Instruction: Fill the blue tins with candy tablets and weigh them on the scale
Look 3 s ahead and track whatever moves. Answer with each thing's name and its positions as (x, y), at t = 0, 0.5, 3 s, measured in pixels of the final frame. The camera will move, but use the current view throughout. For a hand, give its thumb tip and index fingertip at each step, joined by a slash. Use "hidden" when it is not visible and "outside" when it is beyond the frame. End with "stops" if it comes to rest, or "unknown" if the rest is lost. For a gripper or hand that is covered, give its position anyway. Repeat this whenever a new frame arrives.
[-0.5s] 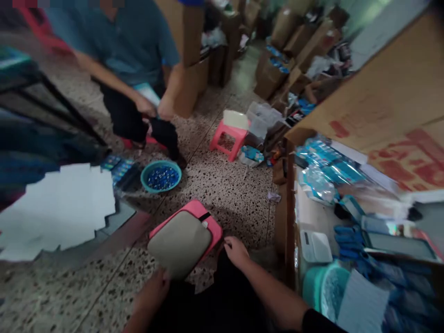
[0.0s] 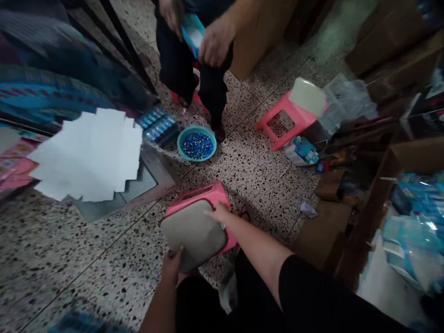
gray seat cushion: (193, 233) (205, 231) hidden
right hand: (203, 211)/(212, 205) (225, 210)/(227, 210) unknown

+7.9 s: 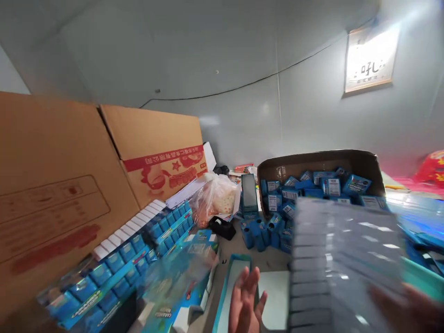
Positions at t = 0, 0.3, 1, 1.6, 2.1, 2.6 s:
stack of white label sheets: (288, 277) (205, 274) (187, 243) stops
left hand: (256, 299)/(262, 276) (187, 294)/(187, 286) (256, 282)/(240, 270) (243, 260)/(236, 257) (292, 319)/(295, 289) outside/(274, 320)

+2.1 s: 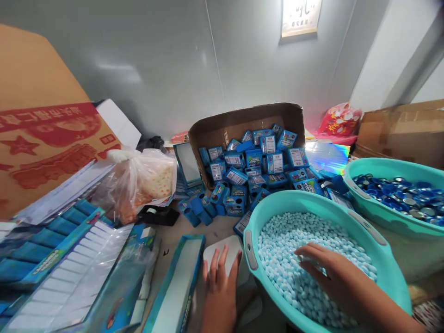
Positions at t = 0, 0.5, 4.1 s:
left hand: (239, 279)/(240, 255) (217, 308)/(223, 291) (250, 234)/(216, 196)
right hand: (301, 260)/(292, 259) (300, 272)/(293, 262) (273, 222)/(273, 228)

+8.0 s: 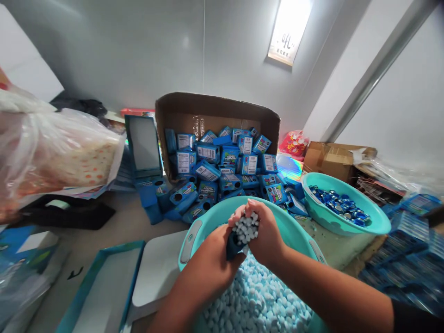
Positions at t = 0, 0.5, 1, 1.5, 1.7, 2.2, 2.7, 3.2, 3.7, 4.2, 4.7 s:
blue candy tin: (234, 245) (234, 246) (234, 244) (228, 238) (230, 236) (226, 242) (226, 240) (227, 235) (227, 236) (134, 242) (166, 251)
left hand: (241, 255)/(246, 226) (244, 253)/(252, 226) (240, 252)/(246, 237) (237, 242)/(237, 224) (236, 241)/(231, 219) (236, 242)/(242, 223) (237, 240)/(238, 226) (229, 242)/(222, 226) (231, 239)/(224, 223) (141, 239)/(90, 221) (115, 246)/(113, 225)
right hand: (248, 202)/(249, 217) (250, 193)/(247, 217) (246, 200)/(243, 226) (235, 217)/(225, 216) (243, 222)/(238, 233) (232, 236)/(228, 238) (228, 236)/(226, 228) (238, 225)/(232, 226) (231, 220)/(228, 226) (224, 278)/(214, 243) (238, 305)/(222, 278)

